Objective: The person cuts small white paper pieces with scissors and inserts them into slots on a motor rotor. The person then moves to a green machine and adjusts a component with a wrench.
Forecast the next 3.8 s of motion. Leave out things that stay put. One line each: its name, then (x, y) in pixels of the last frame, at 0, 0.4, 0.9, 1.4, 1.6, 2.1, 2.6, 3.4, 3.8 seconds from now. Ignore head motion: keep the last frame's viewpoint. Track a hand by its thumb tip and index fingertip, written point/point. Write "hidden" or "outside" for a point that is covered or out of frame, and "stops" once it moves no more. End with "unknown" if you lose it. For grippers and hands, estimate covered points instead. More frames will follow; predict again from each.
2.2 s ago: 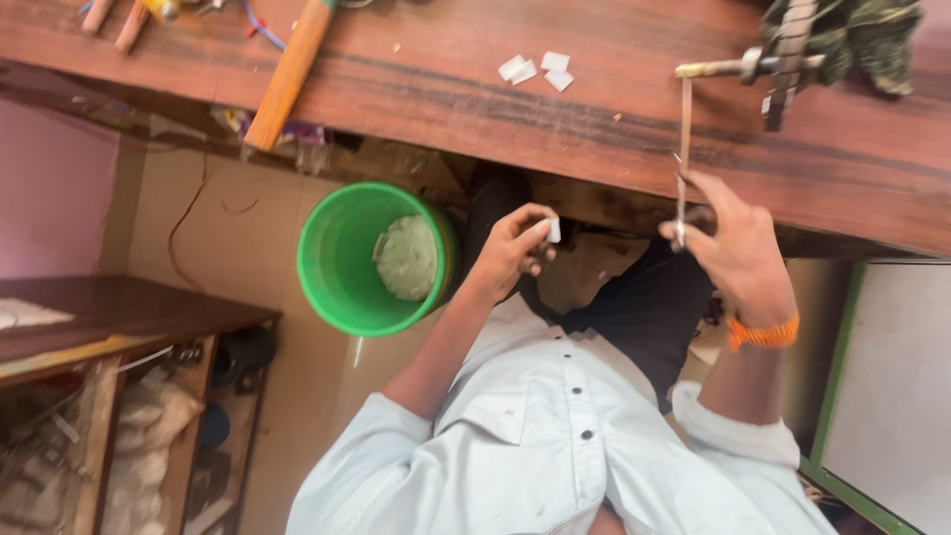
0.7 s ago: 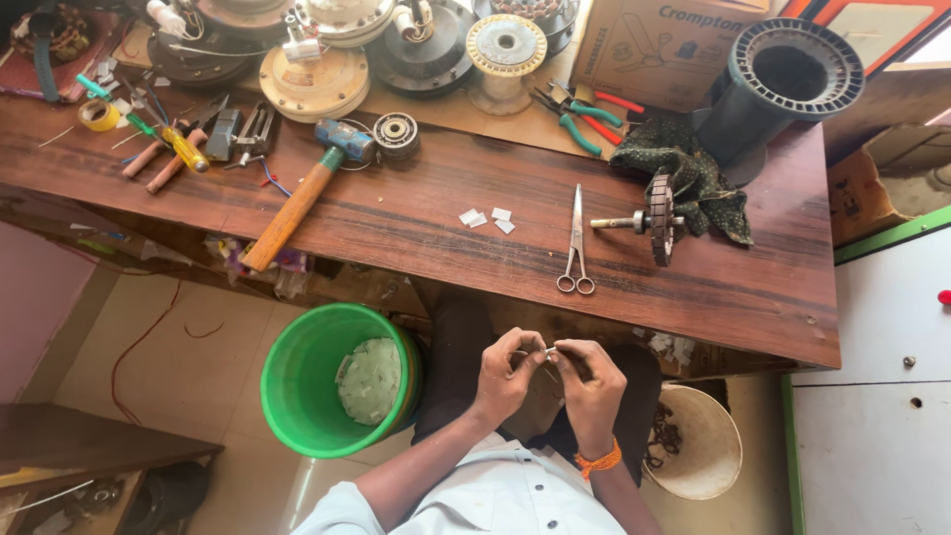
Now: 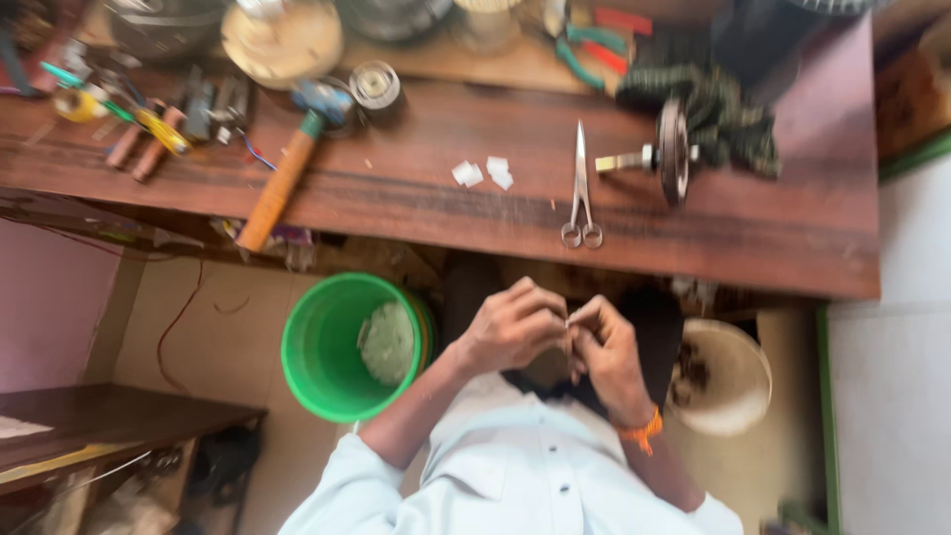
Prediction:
slotted motor rotor with shaft: (672, 152) (672, 152) (672, 152) (664, 171) (660, 183) (659, 189) (652, 187) (664, 251) (675, 239)
small white paper piece: (568, 322) (582, 325) (660, 312) (679, 201) (665, 176) (655, 184) hidden hidden hidden
left hand: (564, 336)/(555, 326) (594, 334)/(575, 328) (618, 212)/(631, 233) (663, 196)/(643, 137) (650, 210)/(638, 151) (643, 222)/(633, 163) (637, 224)/(631, 167) (640, 280)/(652, 262) (649, 258)/(656, 222)
right hand: (573, 328)/(574, 328) (587, 342)/(594, 328) (670, 319)/(672, 319) (685, 202)/(689, 202) (668, 174)/(674, 171) (662, 182)/(667, 174) (655, 189)/(656, 182) (667, 257)/(690, 232) (677, 230)/(692, 208)

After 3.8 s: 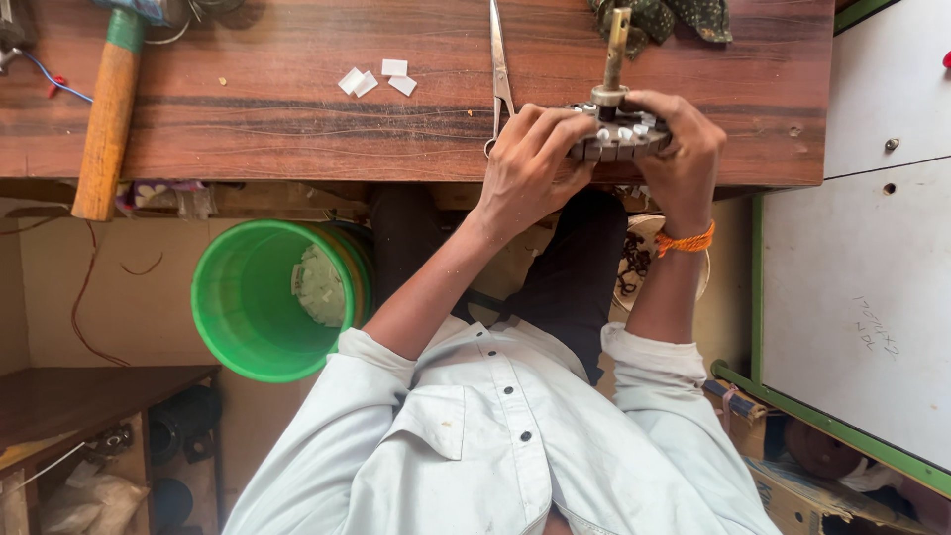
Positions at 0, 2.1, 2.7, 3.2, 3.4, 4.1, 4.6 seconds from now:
slotted motor rotor with shaft: (612, 134) (536, 71) stops
small white paper piece: (351, 80) (351, 80) (351, 80) (351, 80) (351, 80) (336, 134) (324, 174)
left hand: (585, 159)/(590, 113) (792, 268)/(772, 258) (820, 361)/(837, 306) (752, 410)/(783, 322) (825, 460)/(879, 404) (361, 97)/(335, 56) (334, 178)/(320, 162)
right hand: (617, 119)/(633, 90) outside outside unknown

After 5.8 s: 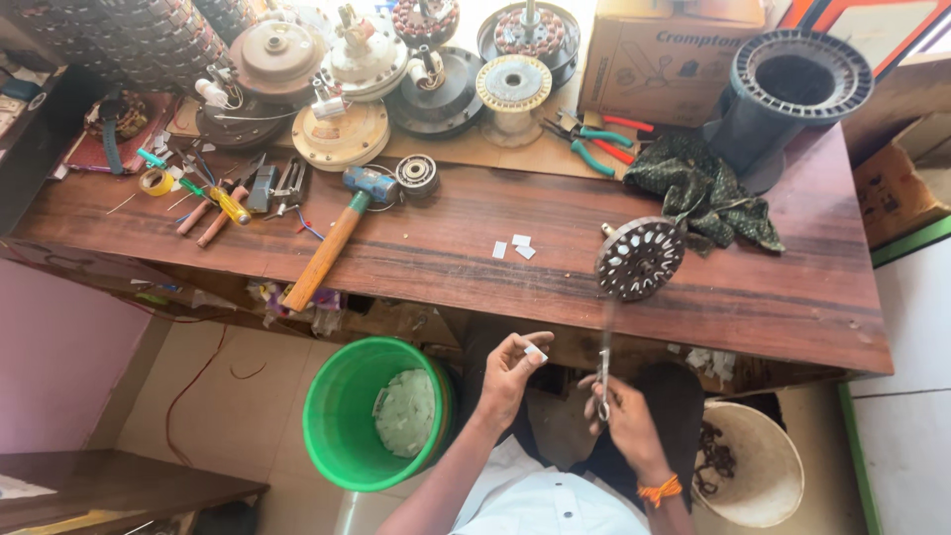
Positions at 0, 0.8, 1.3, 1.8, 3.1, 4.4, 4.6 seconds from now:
steel scissors: (605, 364) (712, 382) (659, 373) (629, 376) (581, 400) (663, 381) (678, 366)
small white paper piece: (535, 352) (613, 400) (592, 391) (591, 386) (569, 359) (570, 369) (587, 394)
left hand: (537, 354)/(536, 354) (603, 399)/(602, 394) (589, 390)/(587, 387) (594, 393)/(591, 383) (566, 359)/(576, 352) (569, 379)/(579, 369) (583, 401)/(594, 370)
right hand: (595, 384)/(580, 387) (642, 408)/(640, 383) (598, 395)/(603, 384) (591, 393)/(597, 386) (591, 482)/(553, 444) (614, 440)/(609, 404) (619, 407)/(618, 374)

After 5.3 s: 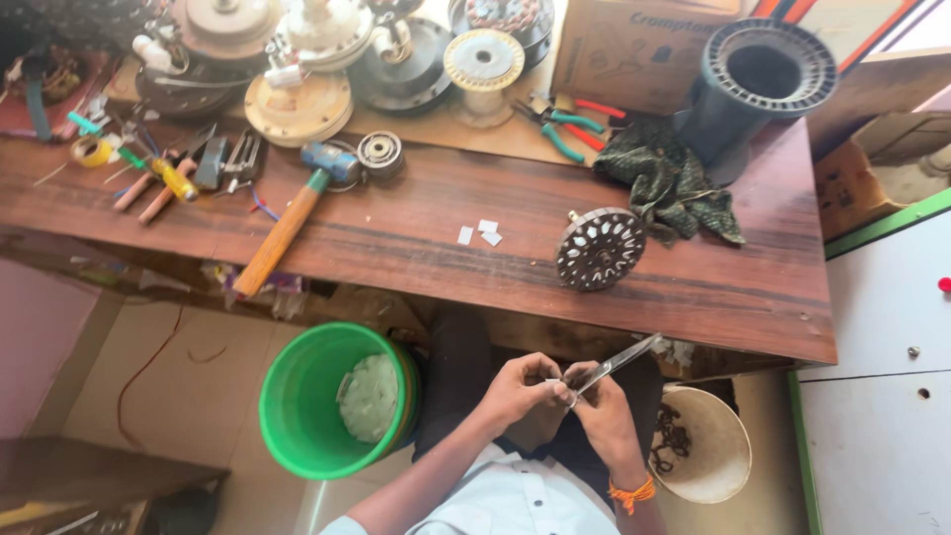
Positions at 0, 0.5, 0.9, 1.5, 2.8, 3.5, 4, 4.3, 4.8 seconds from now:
steel scissors: (605, 370) (612, 354) (542, 404) (532, 398) (683, 272) stops
small white paper piece: (554, 383) (557, 371) (535, 372) (524, 364) (540, 375) (559, 374) (560, 360) (558, 355) (557, 374)
left hand: (563, 387)/(562, 379) (553, 370)/(561, 346) (535, 368)/(546, 349) (523, 359)/(533, 356) (538, 373)/(539, 364) (556, 373)/(558, 370) (551, 359)/(547, 357) (556, 357)/(555, 349) (562, 380)/(544, 377)
right hand: (561, 390)/(567, 380) (559, 389)/(560, 370) (543, 496)/(505, 448) (534, 493)/(510, 444) (667, 340)/(662, 322) (562, 380)/(568, 378) (560, 361)/(569, 354) (568, 357)/(569, 351) (563, 377)/(568, 373)

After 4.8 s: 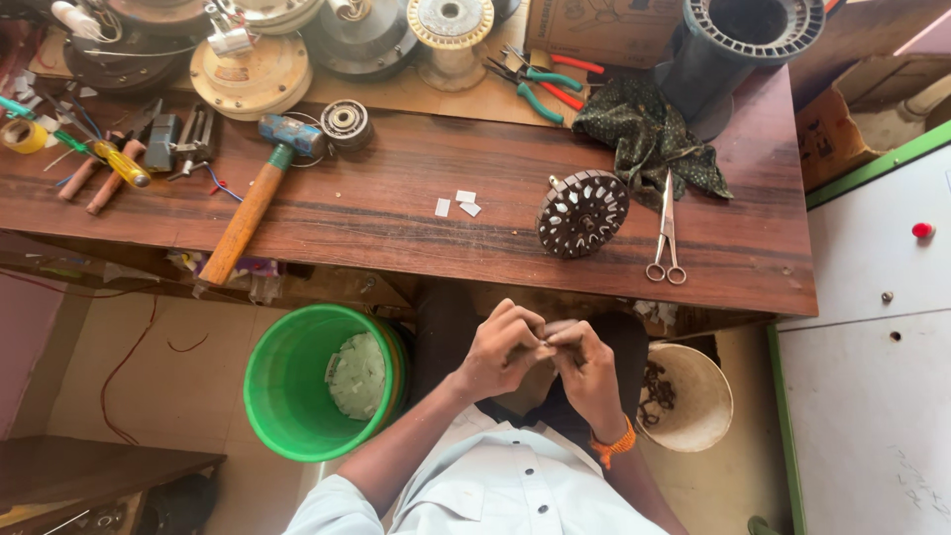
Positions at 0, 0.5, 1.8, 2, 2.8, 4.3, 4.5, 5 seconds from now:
slotted motor rotor with shaft: (581, 214) (581, 214) (574, 230) (572, 232) (579, 223) (613, 289) (618, 278) (597, 221)
small white paper piece: (441, 208) (441, 208) (441, 208) (441, 208) (441, 208) (441, 208) (441, 208) (450, 232)
left hand: (548, 350)/(531, 347) (562, 353)/(555, 361) (568, 236)/(555, 202) (577, 248)/(559, 208) (587, 258)/(563, 199) (587, 316)/(590, 293) (594, 303)/(609, 267) (489, 209)/(474, 201)
right hand: (550, 346)/(555, 341) (558, 359)/(570, 354) (630, 287)/(633, 296) (596, 232)/(597, 234) (591, 220)/(594, 213) (634, 310)/(636, 303) (644, 278)/(645, 273) (607, 193)/(602, 177)

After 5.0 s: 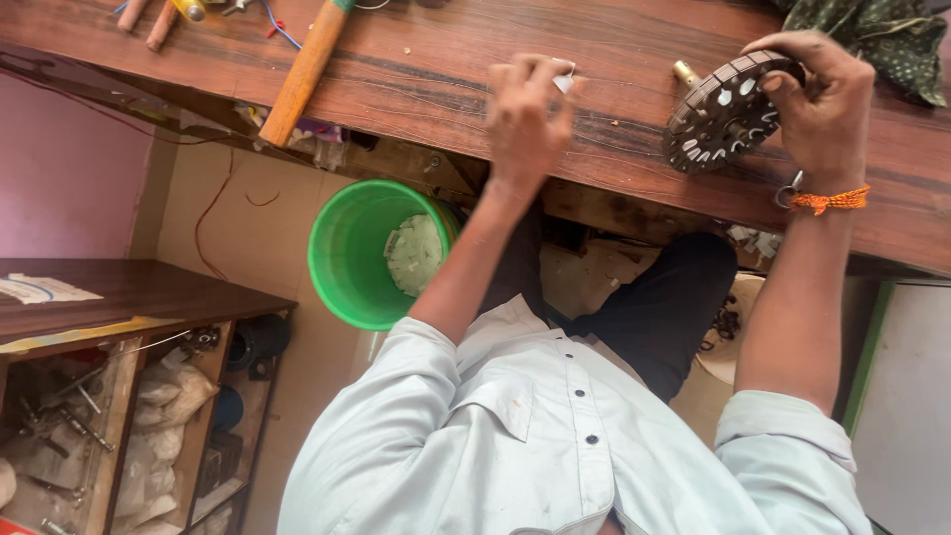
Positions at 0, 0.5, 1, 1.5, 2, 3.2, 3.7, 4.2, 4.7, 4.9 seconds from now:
steel scissors: (789, 190) (789, 190) (789, 190) (789, 190) (835, 144) (663, 266) (630, 276) (628, 277) (629, 282) (621, 283)
slotted motor rotor with shaft: (731, 113) (745, 98) stops
small white paper piece: (532, 110) (539, 142) (586, 226) (601, 256) (602, 263) (622, 224) (618, 236) (607, 236) (611, 242) (610, 246)
left hand: (585, 81)/(568, 69) (532, 188)/(528, 150) (578, 229)/(581, 209) (604, 255)/(599, 251) (609, 271)/(605, 267) (620, 227)/(644, 170) (620, 236)/(633, 230) (609, 235)/(614, 233) (612, 242)/(613, 238) (612, 243)/(615, 240)
right hand: (758, 73)/(752, 50) (864, 153)/(849, 160) (592, 235)/(588, 225) (606, 261)/(614, 252) (793, 197)/(808, 201) (612, 343)/(604, 297) (589, 365)/(567, 327) (586, 368)/(570, 329) (600, 370)/(588, 347) (609, 368)/(595, 349)

